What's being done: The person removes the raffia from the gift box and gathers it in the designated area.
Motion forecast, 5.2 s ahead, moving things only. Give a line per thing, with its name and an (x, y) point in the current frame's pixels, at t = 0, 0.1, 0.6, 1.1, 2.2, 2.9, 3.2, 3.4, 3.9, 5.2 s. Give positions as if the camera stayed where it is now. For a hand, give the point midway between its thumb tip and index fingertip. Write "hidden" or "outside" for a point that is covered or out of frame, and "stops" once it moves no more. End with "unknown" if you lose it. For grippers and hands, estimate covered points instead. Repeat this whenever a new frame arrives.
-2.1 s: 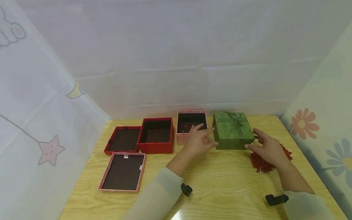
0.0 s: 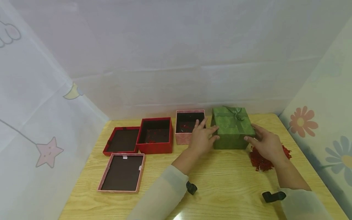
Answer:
green gift box lid with bow: (233, 122) (233, 122) (228, 121) (218, 119) (198, 121) (195, 124) (195, 125) (195, 126) (193, 130) (186, 139)
left hand: (215, 132) (214, 132) (208, 130) (196, 130) (173, 134) (167, 134) (166, 134) (166, 134) (165, 134) (163, 148)
right hand: (244, 131) (244, 130) (240, 129) (231, 129) (213, 133) (211, 133) (212, 134) (212, 135) (210, 136) (202, 149)

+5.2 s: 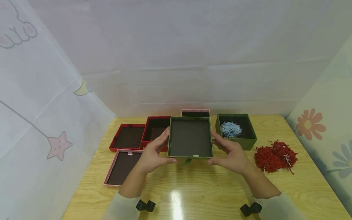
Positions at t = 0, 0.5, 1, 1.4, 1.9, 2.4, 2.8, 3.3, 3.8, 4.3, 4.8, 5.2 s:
green gift box lid with bow: (190, 137) (186, 144) (182, 153) (177, 161) (176, 164) (174, 167) (174, 168) (175, 166) (178, 165) stops
left hand: (168, 145) (165, 152) (161, 162) (157, 171) (154, 174) (154, 175) (154, 176) (153, 175) (154, 172) (159, 166) (171, 158) (186, 151)
right hand: (207, 148) (201, 154) (197, 163) (193, 170) (189, 172) (186, 174) (185, 175) (185, 174) (188, 171) (193, 166) (201, 156) (211, 147)

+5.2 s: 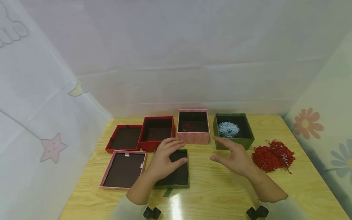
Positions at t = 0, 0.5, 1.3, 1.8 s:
left hand: (182, 151) (195, 144) (212, 135) (217, 131)
right hand: (208, 147) (218, 135) (224, 127) (225, 123)

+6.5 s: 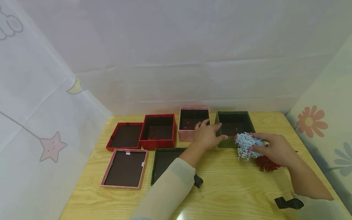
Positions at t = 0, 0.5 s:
light blue raffia bunch: (249, 145) (248, 154)
right hand: (245, 141) (244, 150)

